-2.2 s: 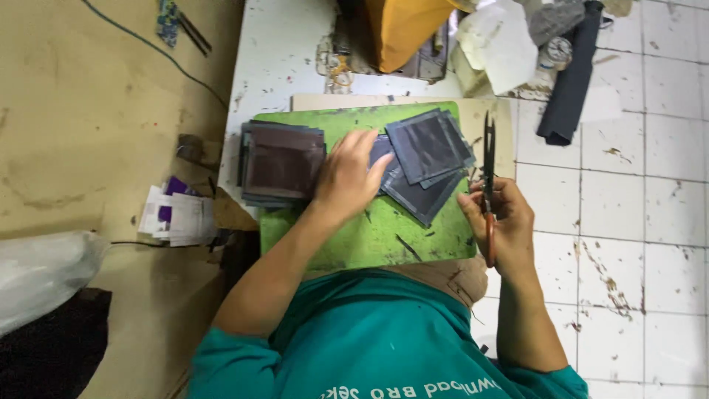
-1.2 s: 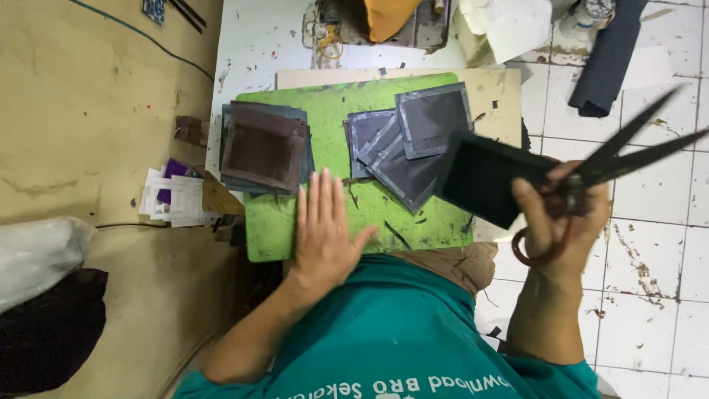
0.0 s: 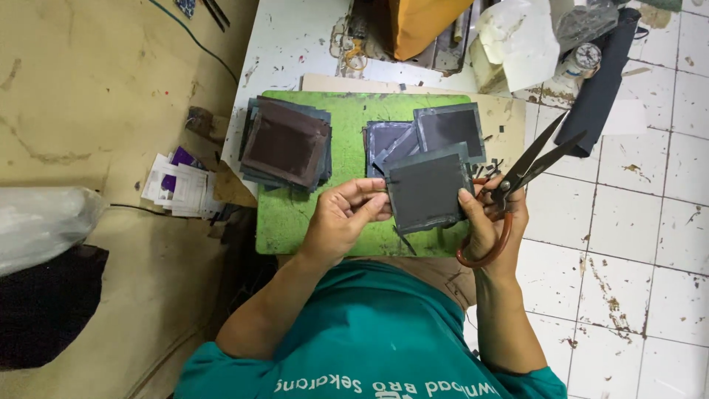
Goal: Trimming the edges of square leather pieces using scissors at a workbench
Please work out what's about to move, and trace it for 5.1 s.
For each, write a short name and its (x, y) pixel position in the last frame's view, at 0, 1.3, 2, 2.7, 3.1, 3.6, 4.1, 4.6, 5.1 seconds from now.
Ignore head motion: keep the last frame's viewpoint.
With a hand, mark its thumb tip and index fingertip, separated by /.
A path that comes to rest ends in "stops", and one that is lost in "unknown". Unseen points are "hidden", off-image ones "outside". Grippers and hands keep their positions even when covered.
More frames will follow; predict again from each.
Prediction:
large scissors with red-brown handles: (505, 191) (453, 193) (401, 199) (401, 204) (422, 212) (407, 265) (405, 257) (404, 253) (441, 250)
dark grey square leather piece: (429, 191) (404, 156) (412, 169) (390, 170) (397, 161) (400, 168) stops
left hand: (384, 198)/(386, 183) (379, 172)/(366, 163) (383, 205)/(380, 191) (387, 203)/(392, 206) (381, 191)/(386, 191) (378, 198)/(378, 205) (381, 201)/(386, 208) stops
right hand: (463, 188)/(488, 184) (420, 179)/(446, 173) (385, 200)/(396, 195) (390, 202)/(397, 199) (389, 213)/(406, 201) (427, 258)/(394, 284) (421, 249)/(388, 272) (418, 247)/(387, 271) (472, 249)/(419, 259)

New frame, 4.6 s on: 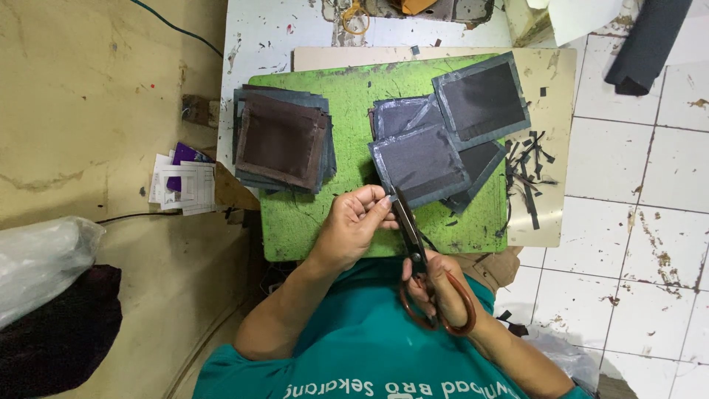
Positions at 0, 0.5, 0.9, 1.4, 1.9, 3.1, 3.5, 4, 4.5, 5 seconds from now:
large scissors with red-brown handles: (420, 262) (464, 248) (500, 225) (479, 208) (503, 161) (437, 219) (436, 217) (448, 211) (454, 207) (446, 215)
dark grey square leather piece: (419, 166) (416, 165) (454, 185) (430, 251) (440, 215) (419, 186) (418, 185) (424, 187) stops
left hand: (392, 201)/(401, 208) (390, 195)/(398, 201) (431, 237)/(428, 238) (403, 231)/(409, 223) (393, 214)/(396, 206) (397, 217)/(404, 208) (397, 210)/(404, 206) (400, 216)/(405, 209) stops
right hand: (435, 257)/(402, 279) (501, 248)/(439, 257) (449, 229)/(476, 217) (435, 248)/(443, 213) (451, 188)/(470, 160) (410, 211)/(418, 212) (409, 210)/(418, 208) (411, 210)/(427, 205) (414, 209)/(430, 200) (412, 212)/(427, 206)

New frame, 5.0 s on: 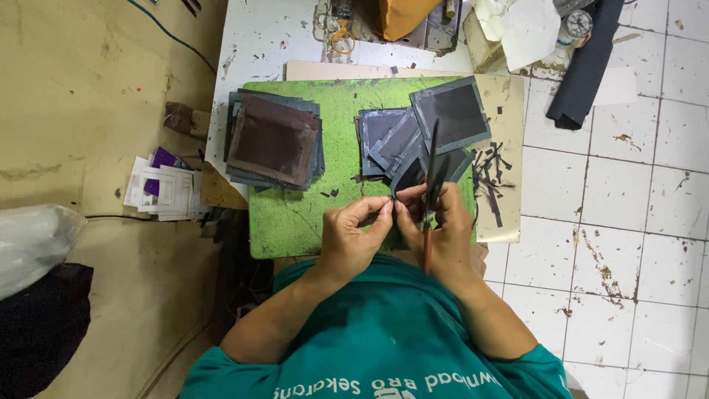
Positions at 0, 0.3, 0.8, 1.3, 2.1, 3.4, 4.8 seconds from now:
large scissors with red-brown handles: (429, 202) (423, 205) (427, 200) (430, 193) (475, 258) (459, 273) (458, 272)
dark grey square leather piece: (410, 177) (409, 181) (405, 178) (405, 176) (426, 190) (428, 177) (427, 174)
left hand: (390, 206)/(395, 202) (388, 206)/(392, 202) (385, 204)/(389, 201) (385, 200)/(390, 200) (391, 214)/(396, 191) (419, 218)/(425, 210) (424, 209)/(430, 204)
right hand: (399, 201)/(413, 194) (399, 204)/(410, 197) (399, 203)/(407, 193) (398, 204)/(409, 188) (471, 267)/(453, 263) (481, 268)/(435, 281) (476, 267)/(436, 283)

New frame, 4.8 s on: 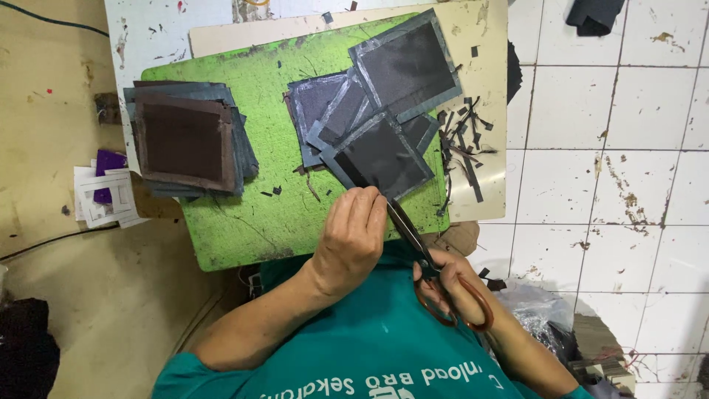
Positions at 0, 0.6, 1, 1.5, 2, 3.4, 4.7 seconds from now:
large scissors with red-brown handles: (429, 264) (486, 244) (435, 266) (432, 265) (434, 267) (431, 263) (417, 191)
dark grey square leather piece: (378, 158) (377, 160) (378, 159) (378, 158) (378, 159) (377, 159) (357, 161)
left hand: (379, 202)/(384, 196) (383, 202)/(382, 197) (378, 201)/(381, 197) (380, 201)/(382, 197) (381, 199)/(381, 195) (380, 199)/(381, 197) (343, 212)/(354, 217)
right hand: (445, 261)/(408, 274) (520, 249)/(464, 259) (459, 259)/(424, 288) (456, 260)/(418, 283) (458, 260)/(424, 288) (463, 248)/(416, 275) (367, 192)/(391, 187)

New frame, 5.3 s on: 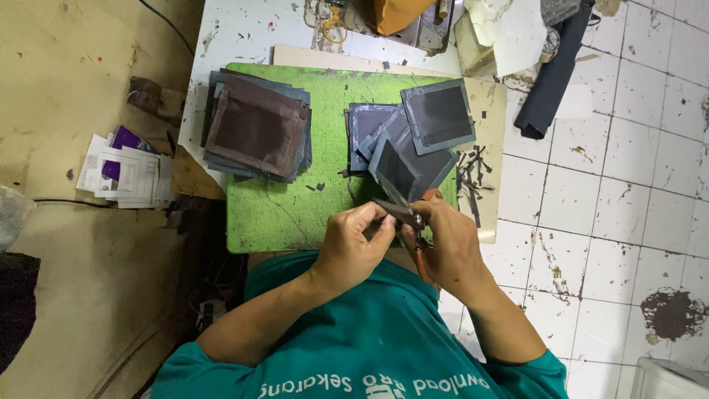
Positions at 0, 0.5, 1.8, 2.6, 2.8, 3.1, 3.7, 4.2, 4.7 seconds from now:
large scissors with red-brown handles: (417, 222) (424, 211) (426, 207) (418, 209) (418, 210) (446, 196) (433, 200) (415, 270) (416, 262)
dark grey square leather piece: (395, 173) (392, 177) (409, 179) (406, 178) (405, 178) (412, 188) (408, 186) (415, 164) (422, 166)
left hand: (393, 217)/(396, 228) (389, 218)/(397, 224) (393, 207)/(401, 209) (394, 210)/(401, 212) (398, 208)/(405, 211) (396, 208)/(401, 210) (392, 206)/(393, 201) (376, 173)/(379, 173) (381, 177)/(382, 179)
right hand: (404, 223)/(407, 210) (403, 210)/(410, 203) (402, 205)/(415, 196) (404, 207)/(417, 197) (404, 207)/(413, 199) (416, 198)/(425, 188) (404, 195)/(419, 188) (447, 271)/(396, 284) (449, 264)/(397, 276)

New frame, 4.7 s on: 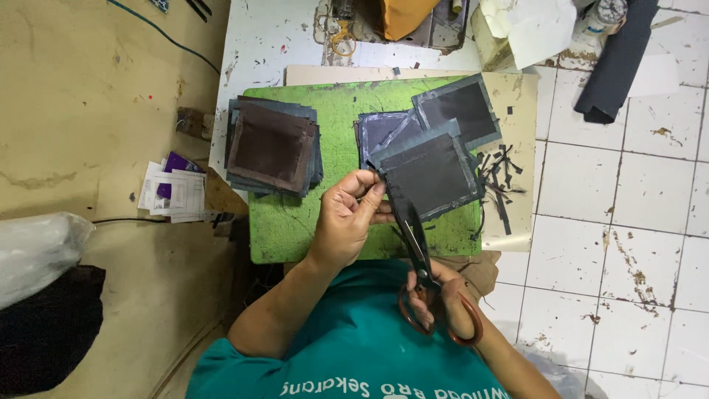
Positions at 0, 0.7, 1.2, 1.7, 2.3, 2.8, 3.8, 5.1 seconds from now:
large scissors with red-brown handles: (424, 275) (424, 273) (423, 270) (422, 271) (424, 270) (423, 273) (421, 272) (434, 214)
dark grey square leather piece: (427, 174) (431, 178) (436, 188) (439, 192) (440, 199) (440, 202) (445, 207) (416, 202)
left hand: (384, 188)/(386, 190) (387, 193)/(386, 193) (392, 203)/(394, 201) (392, 205)/(396, 204) (396, 211)/(399, 211) (389, 200)/(394, 198) (396, 207)/(404, 211) (392, 211)/(400, 212)
right hand: (456, 279)/(408, 288) (441, 285)/(404, 289) (443, 282)/(402, 284) (441, 284)/(401, 289) (450, 277)/(403, 286) (440, 283)/(402, 288) (455, 274)/(403, 291) (411, 208)/(416, 200)

